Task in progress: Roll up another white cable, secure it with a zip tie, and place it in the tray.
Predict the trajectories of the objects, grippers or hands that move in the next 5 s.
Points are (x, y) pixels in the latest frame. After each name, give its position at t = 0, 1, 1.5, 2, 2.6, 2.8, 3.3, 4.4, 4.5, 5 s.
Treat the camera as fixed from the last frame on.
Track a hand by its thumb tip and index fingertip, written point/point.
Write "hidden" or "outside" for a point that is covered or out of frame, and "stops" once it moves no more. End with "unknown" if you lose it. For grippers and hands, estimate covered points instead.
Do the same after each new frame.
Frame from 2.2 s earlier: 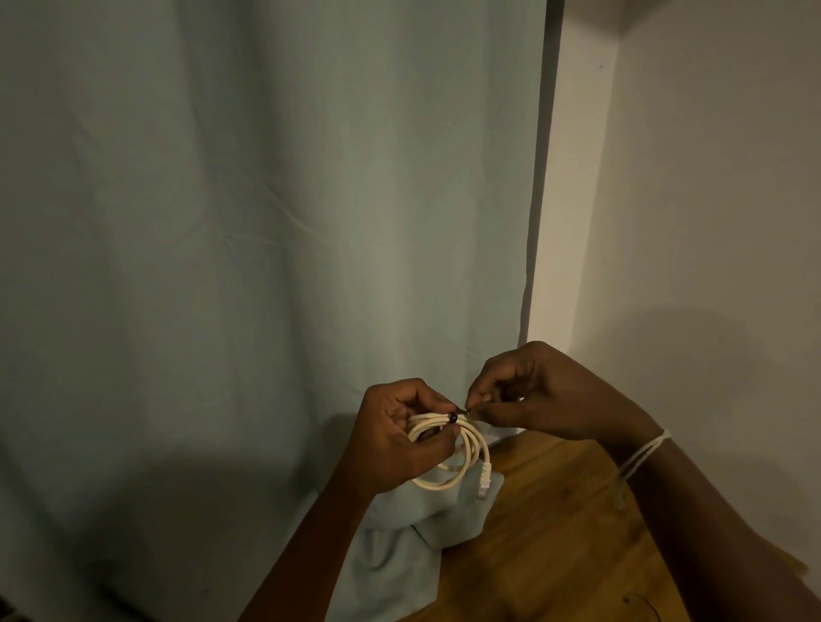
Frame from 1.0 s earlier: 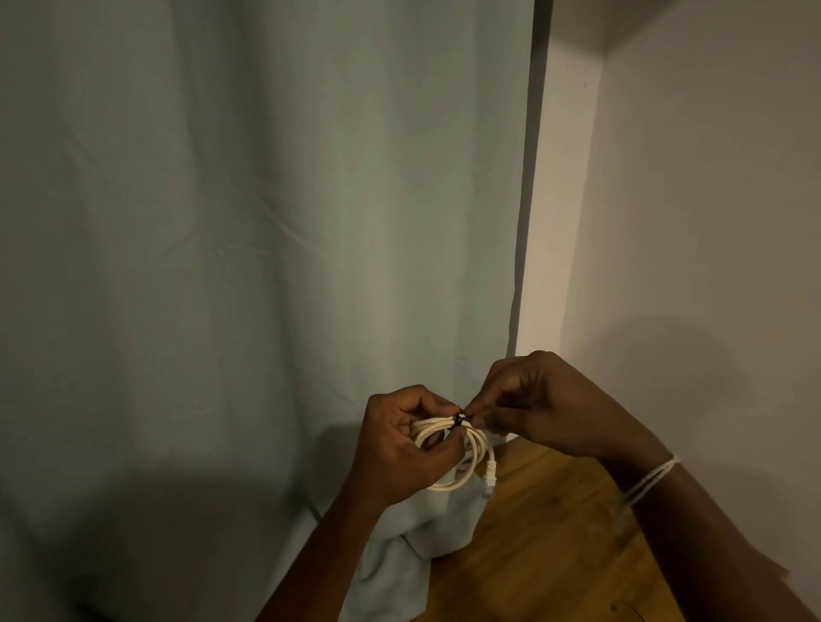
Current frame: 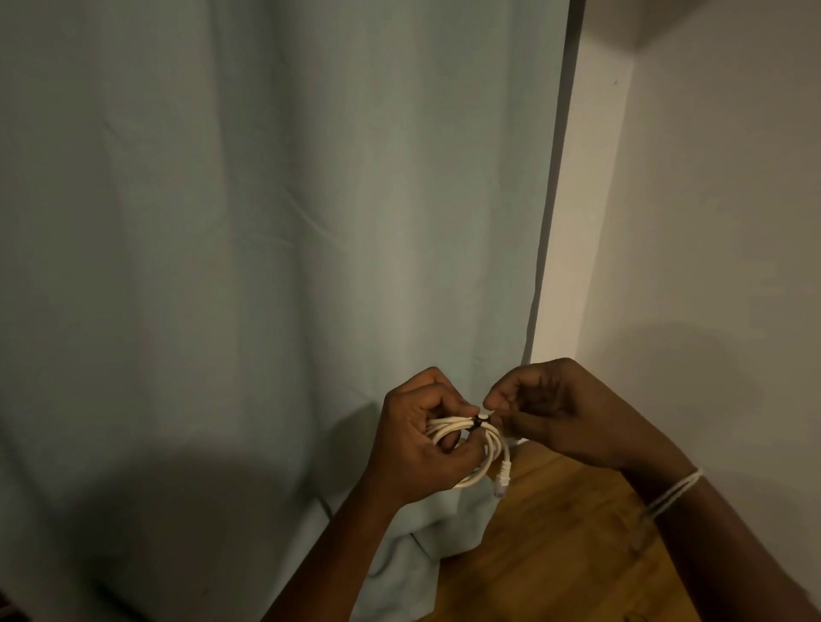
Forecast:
smooth white cable: (471, 450) (465, 436) (471, 437) (480, 446) (480, 453) (481, 451) (480, 446) (527, 416) (531, 414) (590, 449)
black zip tie: (478, 421) (477, 410) (481, 409) (488, 418) (489, 425) (491, 421) (489, 416) (539, 385) (541, 382) (610, 419)
left hand: (489, 427)/(471, 413) (495, 425)/(465, 399) (496, 423)/(468, 394) (498, 428)/(472, 401) (503, 439)/(476, 407) (501, 432)/(475, 402) (500, 423)/(473, 407) (484, 385)/(494, 384) (481, 392)/(492, 387) (593, 450)/(580, 443)
right hand: (499, 414)/(485, 407) (496, 413)/(477, 407) (489, 405)/(485, 388) (508, 408)/(494, 403) (512, 416)/(494, 410) (507, 415)/(497, 408) (506, 434)/(484, 401) (548, 402)/(542, 367) (553, 396)/(547, 363) (610, 439)/(604, 408)

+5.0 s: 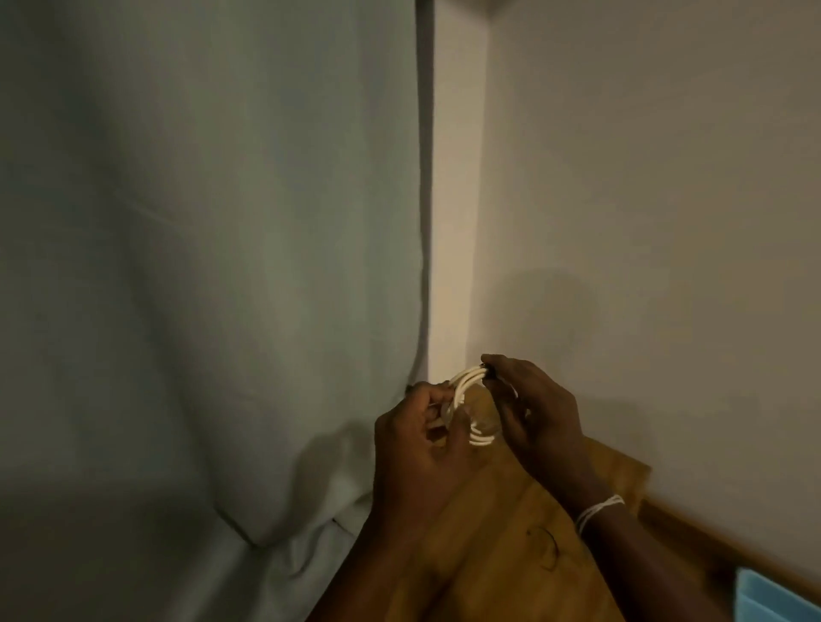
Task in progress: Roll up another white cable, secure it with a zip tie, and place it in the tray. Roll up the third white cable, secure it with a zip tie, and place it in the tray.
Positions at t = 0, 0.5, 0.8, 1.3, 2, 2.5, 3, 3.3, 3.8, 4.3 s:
smooth white cable: (472, 403) (749, 532) outside outside outside outside hidden hidden hidden hidden
black zip tie: (488, 371) (753, 505) outside outside outside hidden hidden hidden hidden hidden
left hand: (474, 404)/(462, 399) (718, 516)/(716, 520) outside outside outside outside (340, 549)/(338, 559) outside unknown
right hand: (489, 388)/(482, 361) (777, 520)/(785, 528) outside outside outside outside (397, 563)/(417, 575) outside outside outside

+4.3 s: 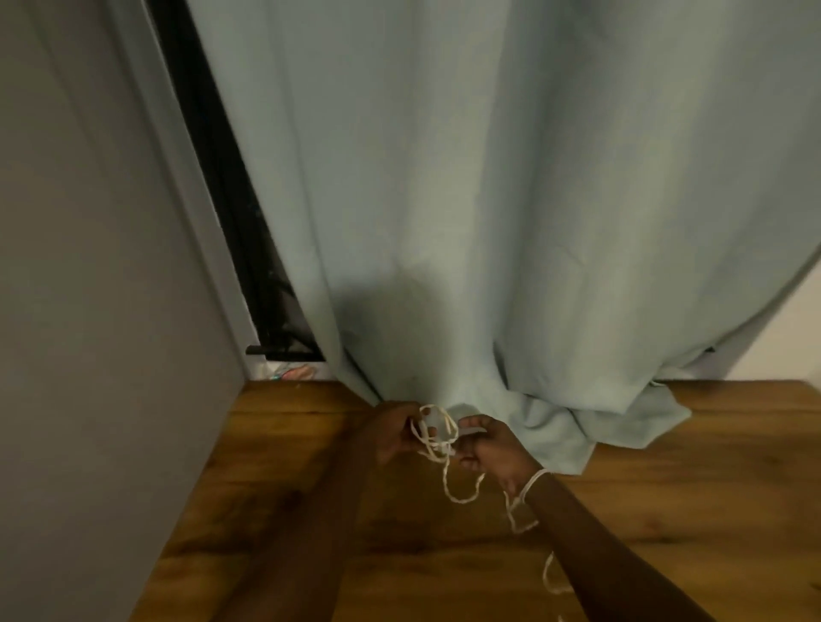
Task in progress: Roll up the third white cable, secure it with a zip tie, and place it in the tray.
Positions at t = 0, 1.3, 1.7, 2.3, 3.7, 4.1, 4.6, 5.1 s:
twisted white cable: (441, 444) (574, 438) (568, 436) (576, 439) (592, 387) (567, 347) (583, 327) (539, 330)
left hand: (420, 417)/(430, 421) (573, 437)/(563, 399) (518, 417)/(511, 420) (581, 380)/(590, 385) (598, 338)/(582, 342) (583, 330)/(587, 344) (608, 302)/(588, 329) (515, 247)/(528, 232)
right hand: (459, 452)/(457, 433) (581, 396)/(568, 398) (634, 374)/(620, 364) (589, 370)/(592, 376) (627, 342)/(615, 336) (600, 317)/(617, 243) (650, 306)/(626, 297) (563, 407)/(543, 412)

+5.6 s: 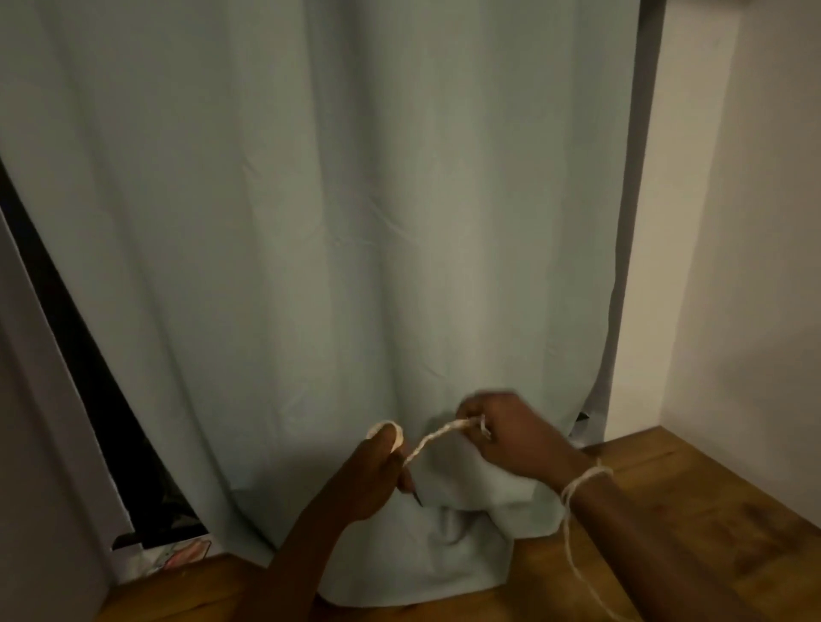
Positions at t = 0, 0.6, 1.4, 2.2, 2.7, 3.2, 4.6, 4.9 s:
twisted white cable: (417, 446) (420, 392) (418, 405) (420, 425) (388, 394) (422, 436) (370, 394) (411, 461)
left hand: (407, 436)/(398, 460) (404, 351)/(421, 355) (393, 375)/(400, 398) (421, 427)/(426, 447) (390, 372)/(407, 363) (417, 414)/(425, 445) (398, 388)/(410, 393) (399, 416)/(429, 472)
right hand: (462, 429)/(458, 433) (427, 434)/(429, 441) (436, 450)/(430, 420) (443, 413)/(442, 402) (408, 533)/(423, 536) (440, 392)/(437, 393) (420, 497)/(410, 496) (419, 433)/(415, 429)

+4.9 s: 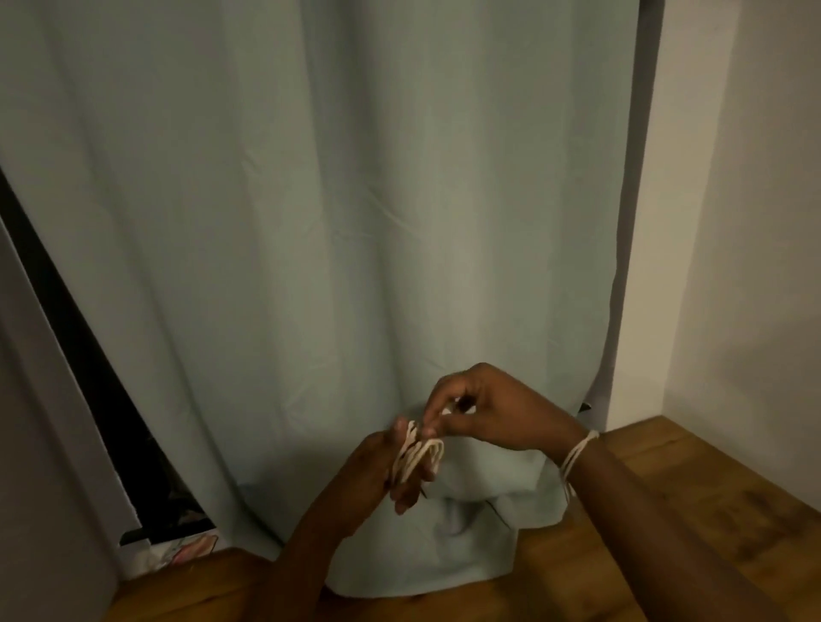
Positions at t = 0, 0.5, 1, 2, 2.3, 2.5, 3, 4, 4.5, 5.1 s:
twisted white cable: (417, 454) (443, 420) (469, 407) (614, 475) (580, 485) (566, 478) (538, 452) (528, 423) (521, 422) (507, 432)
black zip tie: hidden outside outside outside outside outside (573, 442) (521, 405) (520, 405) (512, 401)
left hand: (404, 410)/(436, 464) (421, 387)/(446, 420) (458, 396)/(487, 405) (595, 441)/(600, 460) (561, 452)/(572, 479) (547, 451)/(558, 477) (519, 426)/(527, 442) (502, 411)/(514, 426) (499, 409)/(510, 419) (491, 404)/(498, 411)
right hand: (425, 426)/(421, 422) (459, 378)/(440, 411) (485, 379)/(476, 411) (648, 462)/(632, 461) outside outside (582, 449)/(576, 463) (524, 428)/(519, 435) (512, 431)/(505, 429) (513, 419)/(512, 404)

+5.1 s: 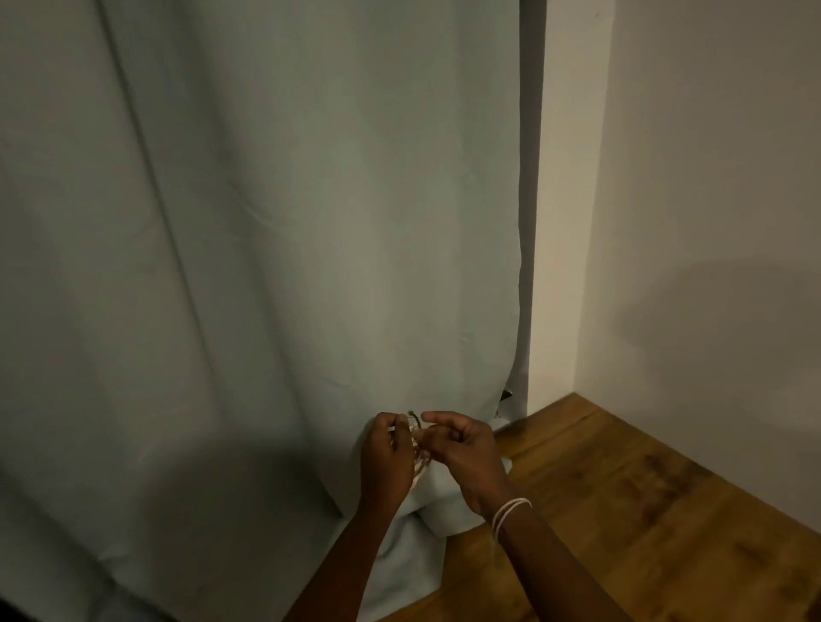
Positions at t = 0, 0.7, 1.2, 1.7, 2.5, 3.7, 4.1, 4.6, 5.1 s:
twisted white cable: (417, 450) (414, 433) (394, 417) (386, 411) (390, 414) (404, 460) (389, 440) (383, 433) (376, 446)
black zip tie: (416, 421) (432, 407) (415, 399) (410, 392) (411, 402) (414, 420) (406, 432) (399, 431) (391, 439)
left hand: (400, 420)/(408, 426) (421, 412)/(427, 408) (404, 393)/(407, 393) (396, 389)/(399, 389) (400, 393)/(410, 394) (410, 418)/(418, 423) (408, 435)/(406, 427) (402, 436)/(394, 433) (392, 446)/(389, 446)
right hand: (421, 436)/(420, 419) (438, 412)/(426, 410) (430, 401)/(423, 393) (416, 395)/(410, 386) (420, 397)/(412, 396) (432, 370)/(430, 388) (404, 422)/(434, 441) (407, 424)/(422, 449) (396, 427)/(405, 461)

